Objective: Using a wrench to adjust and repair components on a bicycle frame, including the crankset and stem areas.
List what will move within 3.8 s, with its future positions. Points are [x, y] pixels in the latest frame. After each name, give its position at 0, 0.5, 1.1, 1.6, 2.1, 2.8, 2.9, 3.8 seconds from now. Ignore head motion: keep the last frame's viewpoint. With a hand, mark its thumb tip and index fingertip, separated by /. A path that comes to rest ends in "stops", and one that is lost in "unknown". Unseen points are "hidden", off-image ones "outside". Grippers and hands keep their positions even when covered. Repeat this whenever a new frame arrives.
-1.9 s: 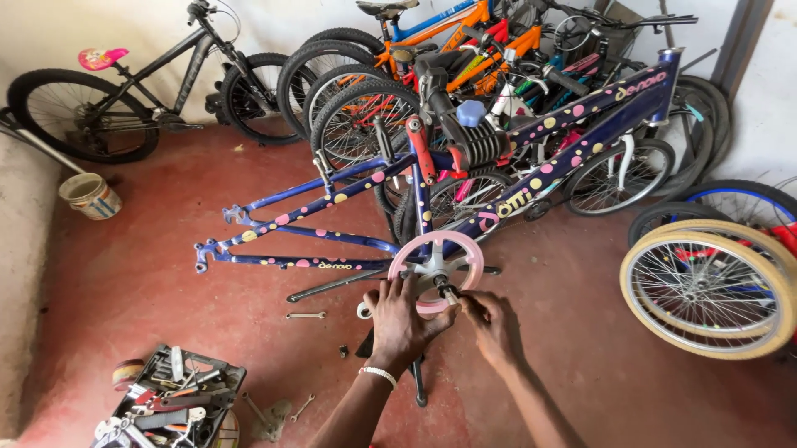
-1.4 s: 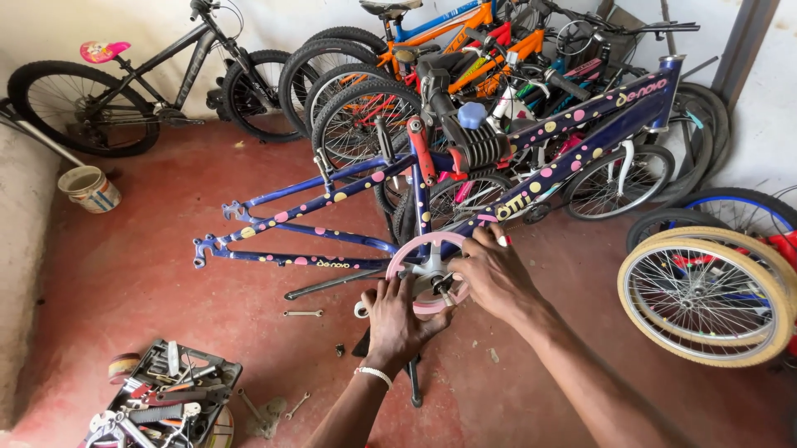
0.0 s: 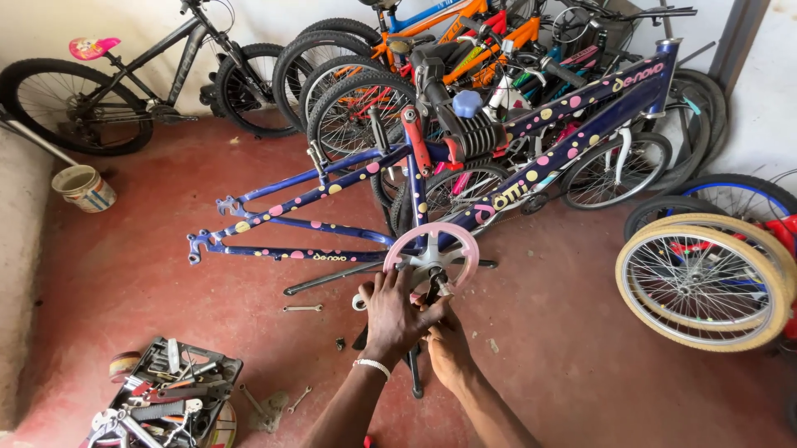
right hand: [420, 318]/[416, 300] [455, 293]/[452, 286] [467, 275]/[463, 275] [451, 311]/[445, 302] [446, 316]/[436, 319] [470, 277]/[471, 272] [467, 283]/[468, 281] [404, 369]/[404, 363]

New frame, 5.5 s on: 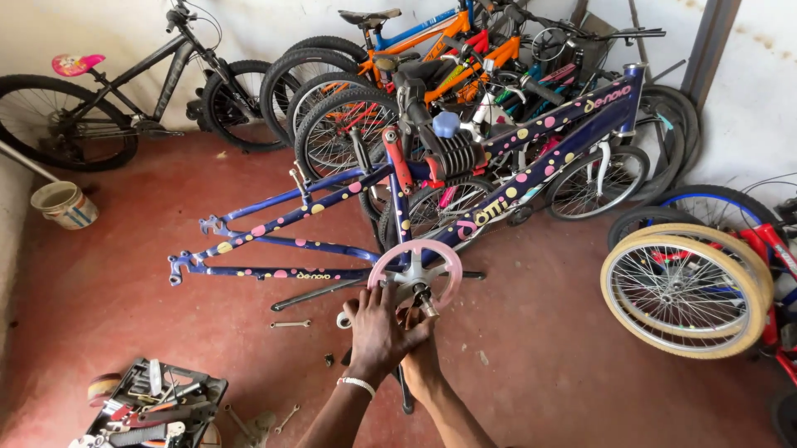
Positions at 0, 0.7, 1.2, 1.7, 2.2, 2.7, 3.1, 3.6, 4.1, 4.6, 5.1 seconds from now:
metal crank puller wrench with socket: hidden hidden [428, 316] [451, 345] [459, 330] [465, 324] [462, 329] [448, 316] [401, 309] [317, 241] [253, 135]
pink chainring with silver crank: [416, 280] [416, 279] [418, 281] [411, 282] [420, 283] [411, 286] [408, 288] [415, 277] [415, 277] [414, 273] [414, 254]
left hand: [435, 323]/[401, 287] [434, 317]/[403, 286] [444, 327]/[402, 287] [391, 301]/[391, 286] [421, 322]/[422, 288] [417, 308]/[416, 330] [407, 304]/[407, 322] [402, 285]/[400, 303] [414, 299]/[404, 301] [343, 208]/[350, 202] [298, 112]/[309, 120]

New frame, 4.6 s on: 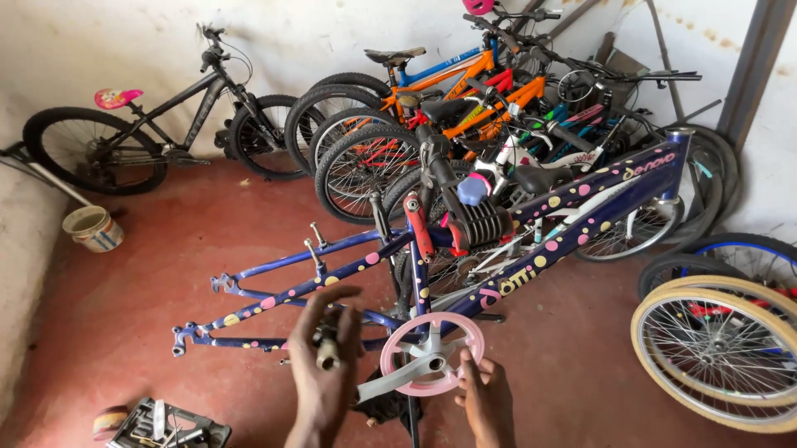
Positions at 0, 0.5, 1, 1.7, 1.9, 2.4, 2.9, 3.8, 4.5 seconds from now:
metal crank puller wrench with socket: [327, 348] [257, 226] [276, 202] [287, 230] [282, 228] [283, 229] [279, 228] [288, 161] [323, 101]
pink chainring with silver crank: [433, 355] [434, 331] [419, 334] [400, 331] [386, 318] [392, 314] [394, 315] hidden hidden
left hand: [358, 309]/[365, 296] [309, 197]/[321, 202] [303, 201]/[309, 207] [307, 226]/[313, 242] [304, 225]/[304, 242] [304, 226]/[291, 237] [298, 237]/[302, 235] [285, 171]/[303, 165] [347, 80]/[344, 98]
right hand: [468, 354]/[470, 368] [438, 328]/[453, 343] [414, 328]/[440, 347] [404, 329]/[435, 328] [372, 317]/[416, 322] [389, 315]/[414, 314] [383, 318]/[413, 317] [226, 377]/[245, 374] [308, 148]/[326, 158]

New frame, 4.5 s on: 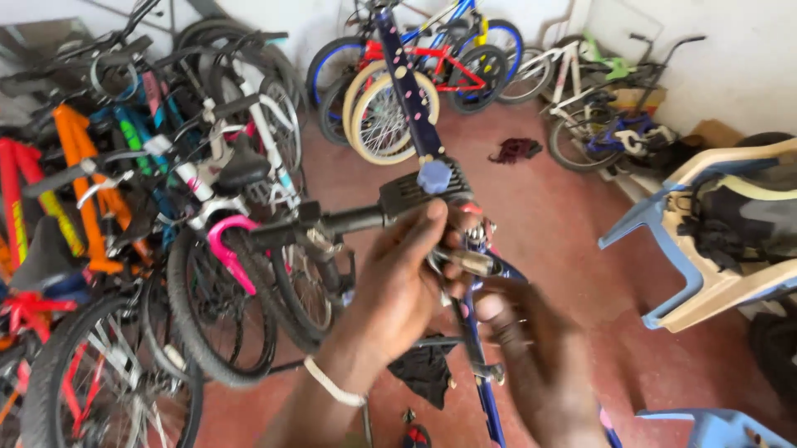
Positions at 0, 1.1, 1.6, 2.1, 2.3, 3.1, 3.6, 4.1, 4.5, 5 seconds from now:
metal crank puller wrench with socket: [461, 263] [477, 381] [480, 378] [485, 377] [485, 375] [483, 377] [484, 374] [478, 375] [489, 370] [489, 364]
left hand: [437, 214]/[467, 222] [443, 172]/[427, 163] [443, 196]/[439, 179] [440, 171]/[436, 161] [443, 167]/[434, 148] [447, 181]/[433, 171] [454, 166]/[414, 171] [438, 178]/[432, 170] [479, 189]/[423, 155] [449, 171]/[429, 152]
right hand: [484, 314]/[483, 291] [472, 396]/[479, 384] [471, 390]/[474, 393] [476, 392]/[479, 392] [477, 391]/[477, 397] [476, 386]/[477, 390] [474, 383]/[475, 396] [472, 384]/[471, 392] [479, 382]/[481, 365] [480, 376]/[477, 376]

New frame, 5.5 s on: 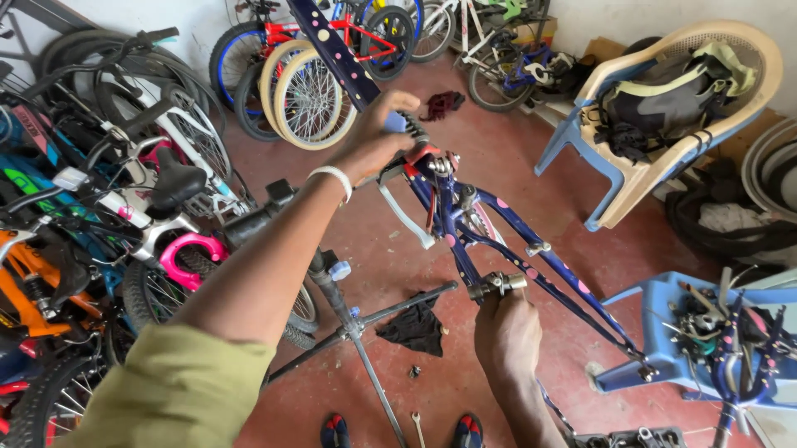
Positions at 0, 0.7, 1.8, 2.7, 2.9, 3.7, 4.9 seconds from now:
metal crank puller wrench with socket: [498, 286] [496, 290] [495, 283] [519, 264] [554, 249] [556, 238] [554, 244]
left hand: [402, 140]/[412, 106] [414, 124]/[380, 115] [407, 136]/[394, 105] [402, 131]/[391, 100] [403, 130]/[400, 100] [425, 128]/[375, 97] [400, 143]/[401, 118]
right hand: [493, 297]/[493, 304] [491, 299]/[487, 310] [482, 276]/[476, 288] [508, 255]/[503, 259] [540, 238]/[524, 247] [547, 233]/[530, 232] [542, 236]/[527, 245]

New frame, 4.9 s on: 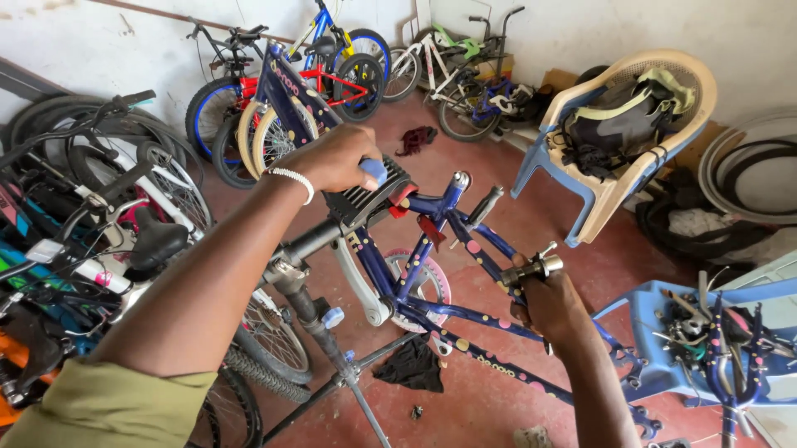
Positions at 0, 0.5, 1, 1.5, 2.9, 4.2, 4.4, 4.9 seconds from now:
metal crank puller wrench with socket: [533, 270] [532, 266] [532, 265] [529, 271] [533, 269] [309, 274] [297, 281] [309, 278]
navy polka-dot bicycle frame: [426, 241] [422, 241] [423, 242] [425, 238] [430, 238] [407, 236] stops
left hand: [375, 187]/[374, 162] [387, 174]/[366, 172] [397, 181]/[382, 162] [396, 163]/[362, 171] [395, 271]/[385, 280] [316, 269]/[315, 273] [311, 268]/[314, 284] [318, 278]/[323, 285]
right hand: [521, 264]/[508, 273] [523, 263]/[509, 271] [521, 263]/[506, 265] [514, 256]/[505, 288] [521, 256]/[520, 286] [335, 269]/[335, 252] [321, 277]/[311, 248] [330, 283]/[332, 278]

